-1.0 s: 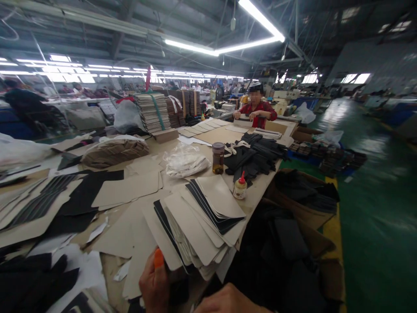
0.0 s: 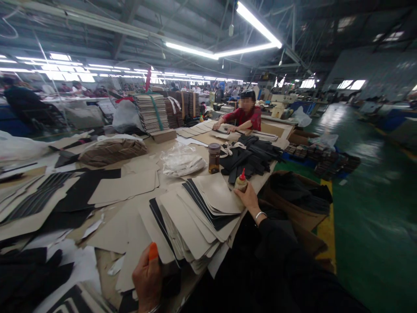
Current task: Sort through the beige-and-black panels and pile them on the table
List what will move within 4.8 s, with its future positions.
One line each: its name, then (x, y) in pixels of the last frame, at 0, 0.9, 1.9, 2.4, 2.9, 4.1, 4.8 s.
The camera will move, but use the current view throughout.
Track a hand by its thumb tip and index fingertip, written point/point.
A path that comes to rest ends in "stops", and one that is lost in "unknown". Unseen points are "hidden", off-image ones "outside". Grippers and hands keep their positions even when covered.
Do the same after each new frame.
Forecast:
left hand: (156, 248)/(156, 243) (157, 247)/(159, 243) (157, 247)/(158, 244) (157, 248)/(158, 243) (157, 247)/(158, 243) (157, 247)/(159, 243) (153, 251)/(164, 248)
right hand: (236, 189)/(245, 182) (211, 193)/(209, 193) (208, 193)/(217, 186) (205, 194)/(207, 189) unknown

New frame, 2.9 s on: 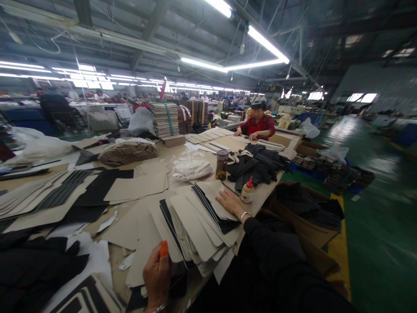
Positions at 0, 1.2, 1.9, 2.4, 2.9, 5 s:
fanned stack of beige-and-black panels: (197, 224) (199, 224) (199, 229) (198, 230) (204, 225) (209, 223)
left hand: (166, 247)/(166, 244) (166, 246)/(167, 243) (163, 250)/(173, 248) (163, 244)/(171, 256) (178, 238)/(185, 244) (129, 280)/(130, 265)

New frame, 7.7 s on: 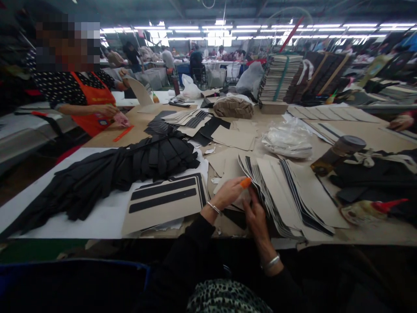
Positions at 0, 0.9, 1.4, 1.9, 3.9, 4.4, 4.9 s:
fanned stack of beige-and-black panels: (285, 196) (279, 192) (275, 193) (278, 195) (276, 190) (272, 192) (271, 194)
left hand: (248, 182)/(250, 184) (233, 185)/(233, 175) (256, 202)/(254, 183) (226, 221)/(219, 207) (233, 173)/(242, 180) (236, 171)/(248, 174) (238, 175)/(247, 175)
right hand: (243, 200)/(246, 187) (246, 196)/(251, 182) (251, 199)/(253, 187) (253, 196)/(253, 186) unknown

